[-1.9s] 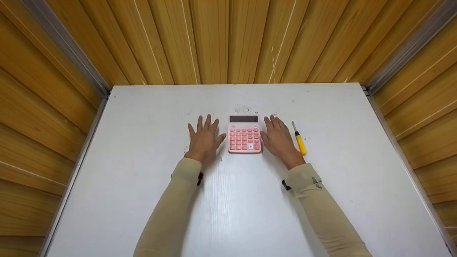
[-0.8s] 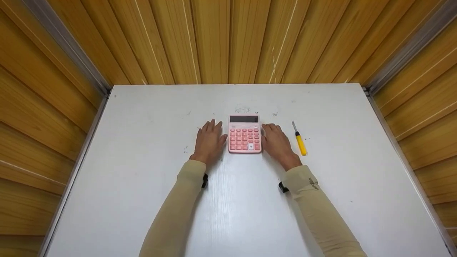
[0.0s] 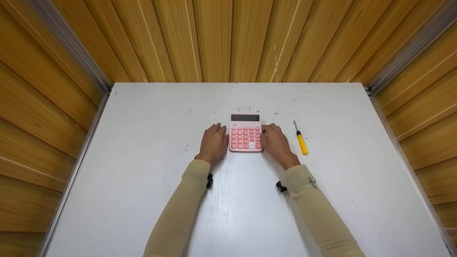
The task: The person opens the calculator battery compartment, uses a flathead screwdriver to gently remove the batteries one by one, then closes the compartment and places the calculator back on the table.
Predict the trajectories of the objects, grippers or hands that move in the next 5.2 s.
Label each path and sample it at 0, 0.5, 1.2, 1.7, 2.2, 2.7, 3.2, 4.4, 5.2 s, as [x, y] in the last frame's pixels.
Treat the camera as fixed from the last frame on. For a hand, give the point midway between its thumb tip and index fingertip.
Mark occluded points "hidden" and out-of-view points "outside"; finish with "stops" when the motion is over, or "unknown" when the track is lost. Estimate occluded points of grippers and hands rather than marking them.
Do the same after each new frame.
left hand: [230, 132] [233, 134] [233, 133] [233, 132] [235, 130] [239, 127] [242, 127] [245, 126] [249, 127]

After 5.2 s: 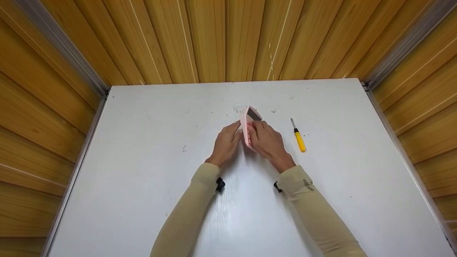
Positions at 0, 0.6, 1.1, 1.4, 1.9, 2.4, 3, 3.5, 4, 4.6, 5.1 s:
pink calculator: [249, 127] [250, 129] [253, 129] [255, 130] [251, 133] [251, 134] [256, 135] [255, 136] [253, 138] stops
left hand: [246, 127] [247, 127] [250, 128] [252, 129] [247, 135] [246, 139] [248, 141] [248, 140] [246, 140] stops
right hand: [255, 129] [254, 127] [256, 125] [258, 123] [257, 126] [257, 126] [269, 131] [270, 131] [268, 133] [267, 135] [267, 138]

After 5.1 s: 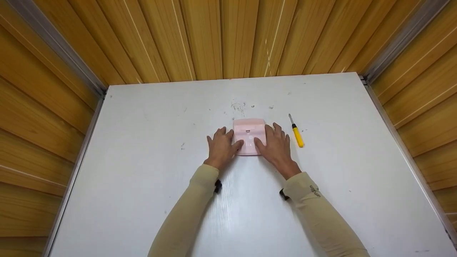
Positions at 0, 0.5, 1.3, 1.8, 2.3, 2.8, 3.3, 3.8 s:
right hand: [264, 134] [264, 134] [263, 135] [263, 135] [262, 135] [261, 130] [256, 130] [251, 132]

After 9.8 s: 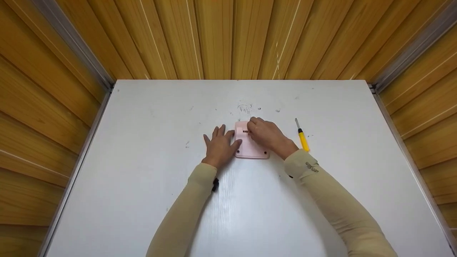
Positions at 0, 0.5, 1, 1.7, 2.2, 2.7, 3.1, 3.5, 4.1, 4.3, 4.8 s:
pink battery cover: [246, 128] [245, 126] [249, 125] [259, 126] [264, 126] [268, 126] [271, 128] [273, 131] stops
right hand: [254, 131] [254, 131] [256, 131] [266, 130] [272, 130] [277, 131] [279, 132] [280, 135] stops

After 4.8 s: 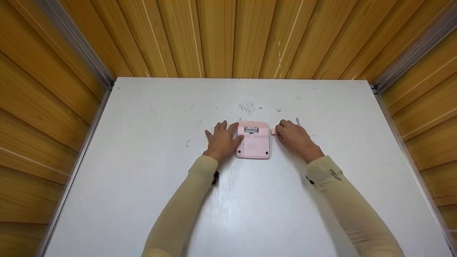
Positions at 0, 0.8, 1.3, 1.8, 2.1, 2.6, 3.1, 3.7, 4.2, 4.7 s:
yellow-handled screwdriver: [298, 121] [298, 121] [298, 121] [298, 121] [298, 121] [298, 121] [298, 121] [306, 139] [311, 138] [322, 136]
right hand: [282, 136] [282, 135] [279, 135] [279, 134] [283, 131] [295, 128] [304, 133] [311, 143] [315, 143] [319, 135]

